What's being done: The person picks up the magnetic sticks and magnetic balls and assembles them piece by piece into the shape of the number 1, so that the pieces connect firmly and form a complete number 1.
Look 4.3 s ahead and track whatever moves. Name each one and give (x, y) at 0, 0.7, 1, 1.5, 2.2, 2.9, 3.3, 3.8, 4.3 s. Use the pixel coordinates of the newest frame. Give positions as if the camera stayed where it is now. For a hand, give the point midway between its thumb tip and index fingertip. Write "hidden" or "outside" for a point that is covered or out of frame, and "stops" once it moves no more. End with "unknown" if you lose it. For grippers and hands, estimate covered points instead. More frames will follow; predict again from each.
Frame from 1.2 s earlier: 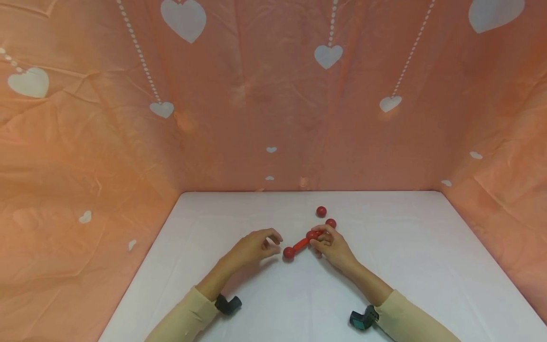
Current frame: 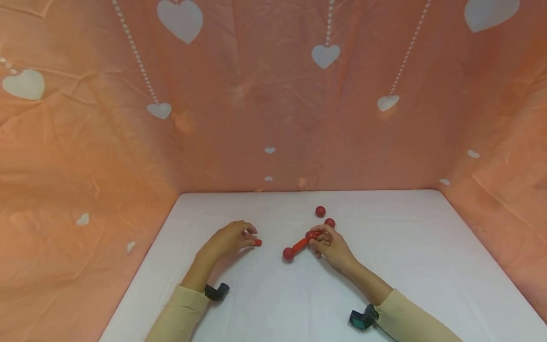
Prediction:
red magnetic stick: (255, 242) (254, 241) (254, 241) (255, 242) (261, 243) (268, 248) (269, 256) (273, 262) (275, 263)
left hand: (252, 240) (252, 244) (252, 244) (252, 244) (258, 247) (265, 252) (266, 260) (271, 266) (273, 267)

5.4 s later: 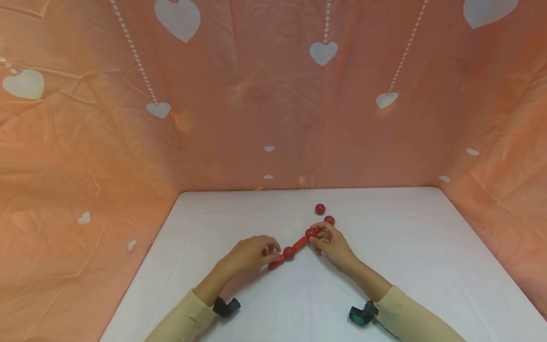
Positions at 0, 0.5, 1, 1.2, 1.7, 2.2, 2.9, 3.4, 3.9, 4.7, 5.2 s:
red magnetic ball: (320, 209) (320, 209) (320, 209) (320, 209) (320, 209) (320, 209) (320, 209) (319, 207) (317, 209) (305, 208) (294, 210)
left hand: (276, 258) (283, 245) (290, 223) (292, 216) (296, 209) (304, 210) (315, 208) (318, 210) (314, 210) (303, 210) (291, 212)

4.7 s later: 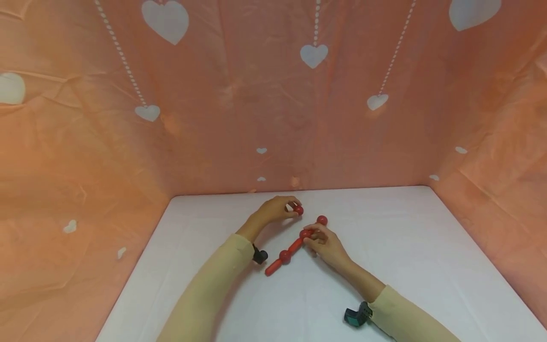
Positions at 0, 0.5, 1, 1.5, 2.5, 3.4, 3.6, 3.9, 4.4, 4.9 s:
red magnetic ball: (298, 210) (287, 212) (277, 218) (269, 226) (251, 241) (248, 260) (251, 264) (253, 266) (254, 271) (257, 275)
left hand: (297, 212) (285, 214) (274, 220) (267, 228) (248, 244) (245, 263) (247, 266) (250, 270) (252, 274) (254, 277)
right hand: (300, 236) (299, 236) (300, 236) (301, 238) (300, 236) (279, 252) (275, 256) (274, 259) stops

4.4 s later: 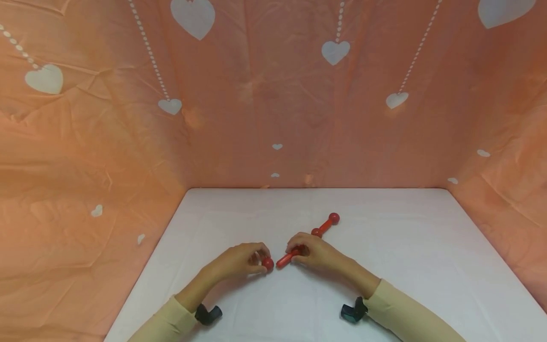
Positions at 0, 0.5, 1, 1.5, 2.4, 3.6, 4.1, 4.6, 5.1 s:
red magnetic ball-and-stick chain: (316, 232) (316, 232) (316, 232) (315, 231) (316, 233) (310, 225) stops
red magnetic stick: (285, 260) (285, 260) (285, 260) (285, 260) (286, 260) (297, 261) (301, 259) (305, 258) (307, 259)
red magnetic ball: (268, 264) (270, 268) (272, 269) (272, 270) (273, 271) (291, 275) (298, 274) (303, 273) (306, 274)
left hand: (265, 267) (267, 271) (268, 272) (269, 271) (269, 273) (285, 278) (293, 276) (299, 276) (302, 277)
right hand: (286, 257) (286, 258) (287, 256) (293, 249) (294, 253) (299, 250) (301, 247) stops

